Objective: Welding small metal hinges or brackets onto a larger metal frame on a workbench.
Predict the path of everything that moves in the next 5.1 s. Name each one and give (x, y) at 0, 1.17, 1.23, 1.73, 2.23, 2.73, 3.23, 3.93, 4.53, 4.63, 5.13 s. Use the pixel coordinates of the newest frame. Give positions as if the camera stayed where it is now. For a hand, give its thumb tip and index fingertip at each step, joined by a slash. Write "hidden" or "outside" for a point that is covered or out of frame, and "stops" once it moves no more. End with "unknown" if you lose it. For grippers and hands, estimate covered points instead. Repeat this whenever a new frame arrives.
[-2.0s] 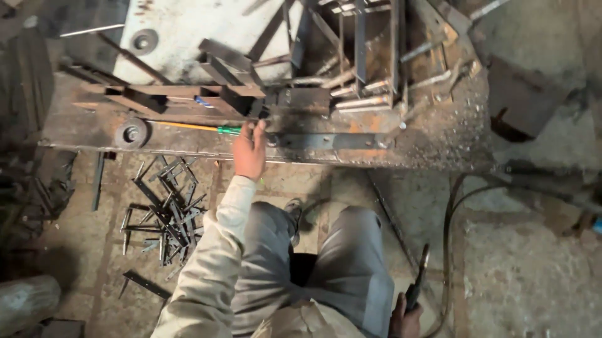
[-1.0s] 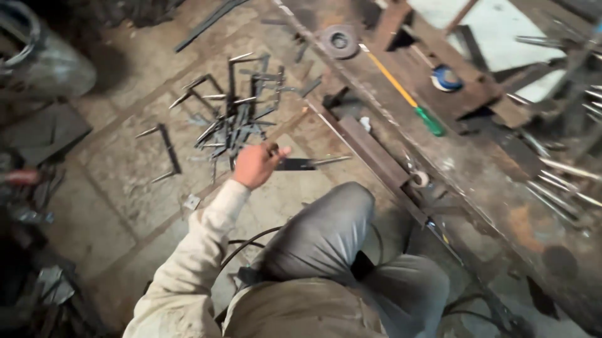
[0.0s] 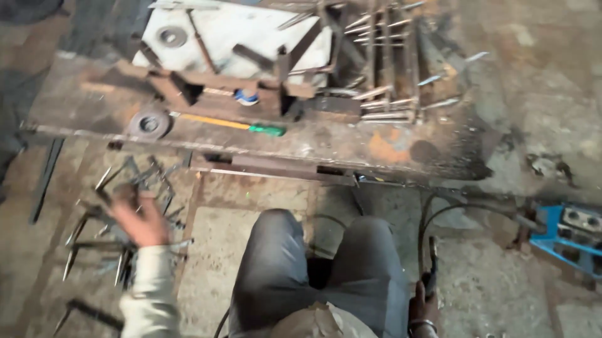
welding torch: (431, 272) hidden hidden (487, 259) (493, 228) (475, 232) (469, 234) (464, 239) (468, 244) stops
flat steel bracket with pins: (371, 52) (410, 30) (409, 20) (422, 70) (371, 131) (384, 120) (401, 120) (369, 140) (366, 130) (358, 128) (369, 140)
left hand: (148, 193)/(129, 189) (412, 60)/(390, 55) (410, 41)/(387, 37) (350, 66)/(355, 66) (318, 130)/(317, 134) (377, 143)/(370, 133) (418, 142)/(410, 134) (405, 122)/(410, 119) (432, 149)/(432, 150) (423, 146)/(425, 144) (439, 154)/(436, 157)

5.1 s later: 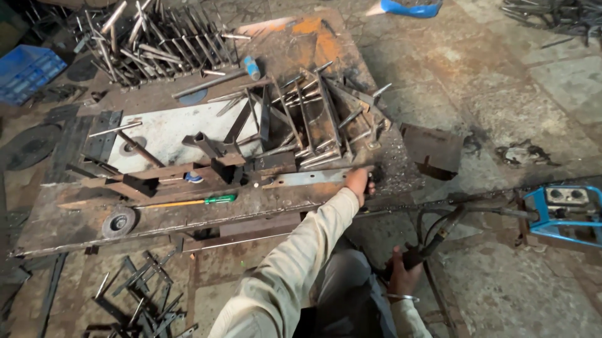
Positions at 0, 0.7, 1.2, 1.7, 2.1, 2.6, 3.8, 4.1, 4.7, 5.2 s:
welding torch: (430, 246) (423, 230) (348, 227) (324, 248) (323, 247) (328, 235) (323, 229) (321, 227) stops
flat steel bracket with pins: (313, 177) (309, 177) (305, 174) (305, 174) (293, 171) (254, 163) stops
left hand: (370, 168)/(370, 172) (326, 177)/(331, 179) (207, 201)/(213, 200) (235, 181)/(235, 180) (253, 164)/(245, 166) (226, 181)/(211, 173) (313, 220)/(294, 202) (316, 219)/(297, 210) (314, 215)/(291, 217) (313, 215)/(292, 219)
right hand: (397, 249)/(406, 245) (392, 233)/(395, 236) (328, 229)/(323, 237) (304, 253)/(306, 255) (303, 253)/(307, 251) (306, 251)/(312, 243) (320, 243)/(313, 243) (318, 239)/(314, 238) (316, 236)/(312, 239) (316, 235)/(312, 242)

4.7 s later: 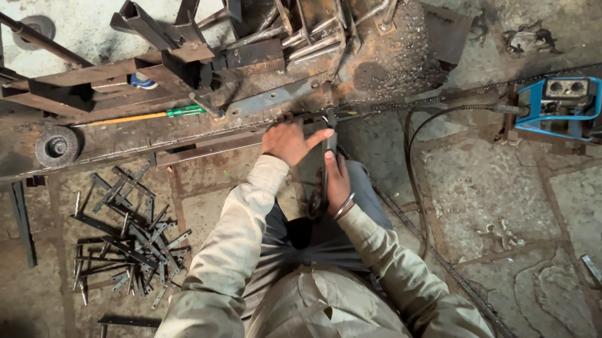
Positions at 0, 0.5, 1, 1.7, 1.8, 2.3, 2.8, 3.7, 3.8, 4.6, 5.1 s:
welding torch: (331, 139) (330, 139) (329, 138) (332, 137) (327, 140) (337, 142) (332, 152) (390, 139) (383, 141) (351, 148) (334, 147)
flat steel bracket with pins: (273, 97) (273, 97) (273, 97) (273, 97) (273, 97) (263, 98) (266, 96) (283, 91) (277, 92) (258, 92) (245, 93)
left hand: (331, 134)/(296, 131) (330, 134)/(296, 133) (328, 135)/(298, 125) (217, 96)/(192, 102) (205, 88)/(175, 95) (198, 82)/(197, 87) (206, 87)/(203, 90) (201, 85)/(201, 89) (202, 87)/(202, 88) (198, 86)/(193, 86) (199, 94)/(189, 96)
right hand: (331, 154)/(323, 154) (330, 153)/(323, 159) (330, 155)/(321, 156) (335, 152)/(326, 157) (333, 152)/(324, 157) (339, 157)/(330, 158) (328, 172)/(331, 161) (391, 152)/(367, 164) (392, 151)/(368, 159) (346, 168)/(337, 159) (332, 166)/(325, 162)

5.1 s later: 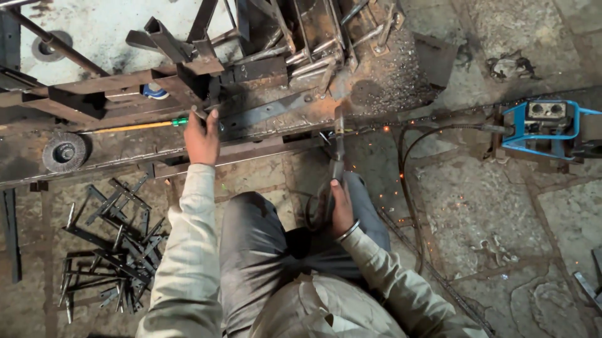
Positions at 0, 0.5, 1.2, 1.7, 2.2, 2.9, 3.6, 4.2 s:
welding torch: (338, 164) (327, 155) (323, 152) (322, 151) (330, 152) (323, 152) stops
right hand: (336, 182)/(328, 179) (328, 168)/(323, 172) (323, 165)/(319, 171) (321, 164)/(317, 170) (331, 166)/(325, 171) (323, 165)/(319, 173) stops

